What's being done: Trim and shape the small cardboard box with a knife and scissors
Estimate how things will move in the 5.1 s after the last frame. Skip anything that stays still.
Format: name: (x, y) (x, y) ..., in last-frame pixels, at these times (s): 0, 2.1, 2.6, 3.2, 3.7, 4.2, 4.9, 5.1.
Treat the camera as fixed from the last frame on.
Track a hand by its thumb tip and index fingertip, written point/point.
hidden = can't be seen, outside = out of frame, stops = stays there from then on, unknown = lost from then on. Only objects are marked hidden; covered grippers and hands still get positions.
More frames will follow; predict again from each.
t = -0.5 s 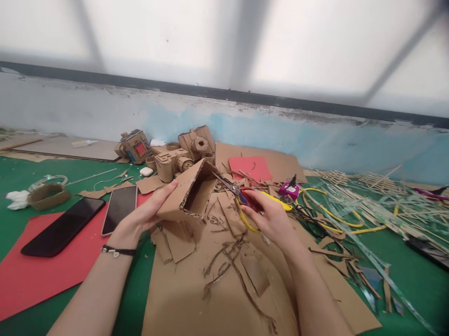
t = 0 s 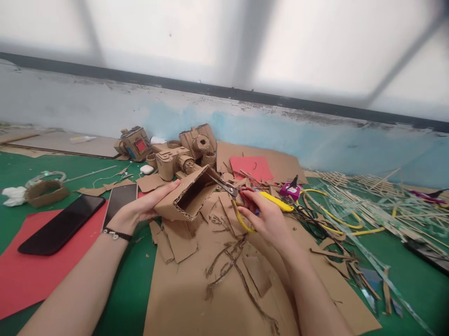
small open cardboard box: (185, 195) hidden (181, 209) (182, 196) (189, 173) (191, 179) (189, 182) (188, 183)
scissors with red and yellow handles: (236, 195) (232, 201) (233, 206) (238, 203) (240, 198) (244, 201) stops
right hand: (238, 206)/(237, 197) (237, 211)/(235, 199) (235, 216)/(235, 201) (242, 210)/(238, 200) (236, 207)/(238, 197) (234, 207)/(239, 205) (234, 211)/(241, 213) (232, 211)/(238, 210)

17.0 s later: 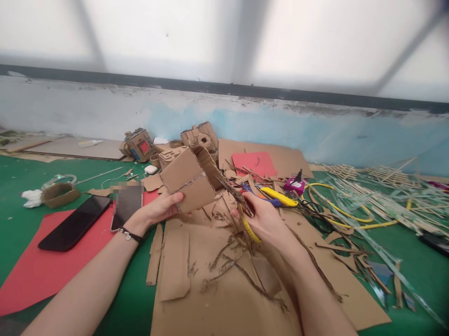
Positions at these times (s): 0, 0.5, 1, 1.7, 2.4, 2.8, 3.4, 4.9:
small open cardboard box: (190, 179) (193, 181) (195, 184) (198, 186) (196, 190) (196, 187) (196, 193) (195, 201)
left hand: (183, 194)/(195, 183) (185, 196)/(195, 183) (188, 198)/(197, 185) (189, 199)/(199, 189) (183, 185)/(191, 178) (185, 183)/(192, 178) (184, 185)/(195, 182) (184, 188)/(196, 193)
right hand: (231, 206)/(240, 209) (230, 205)/(238, 209) (228, 204)/(233, 204) (233, 205)/(242, 213) (225, 211)/(220, 211) (229, 208)/(227, 211) (234, 209)/(234, 210) (238, 206)/(244, 209)

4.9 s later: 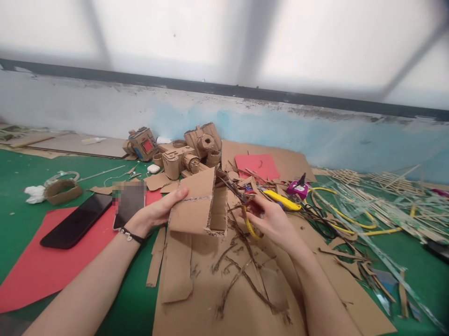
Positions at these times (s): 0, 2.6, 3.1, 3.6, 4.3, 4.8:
small open cardboard box: (198, 203) (191, 203) (195, 207) (183, 186) (190, 170) (196, 177)
scissors with red and yellow handles: (243, 202) (250, 203) (254, 201) (270, 187) (247, 192) (240, 196)
left hand: (187, 189)/(199, 194) (186, 189)/(194, 191) (187, 189)/(194, 188) (177, 171)/(191, 181) (192, 184)/(178, 167) (197, 190)/(185, 171)
right hand: (241, 208)/(247, 211) (243, 208)/(264, 215) (252, 207)/(265, 212) (266, 191)/(271, 195) (234, 201)/(244, 201) (232, 202)/(241, 198)

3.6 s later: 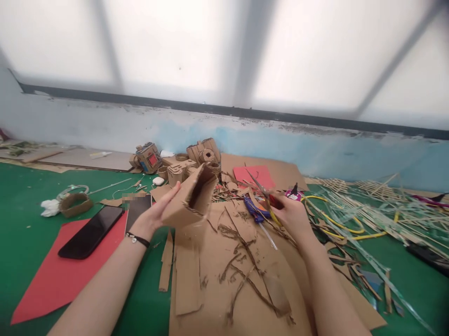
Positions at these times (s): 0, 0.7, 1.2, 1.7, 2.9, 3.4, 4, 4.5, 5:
small open cardboard box: (189, 197) (195, 182) (201, 188) (203, 192) (199, 184) (201, 188) (199, 185) (222, 203) (212, 198)
scissors with red and yellow handles: (267, 197) (246, 202) (240, 206) (239, 204) (236, 200) (237, 202) (256, 202) (242, 210) (238, 216)
left hand: (183, 183)/(195, 192) (197, 195)/(184, 180) (201, 201)/(191, 184) (202, 205)/(196, 188) (195, 197)/(191, 182) (199, 200)/(195, 185) (201, 196)/(187, 182) (217, 211)/(212, 195) (221, 212)/(216, 199)
right hand: (263, 201)/(268, 204) (235, 210)/(244, 210) (233, 211)/(241, 208) (232, 212)/(241, 206) (228, 205)/(241, 205) (230, 206)/(241, 206) (243, 200)/(247, 204) (228, 214)/(229, 203) (225, 216)/(227, 208)

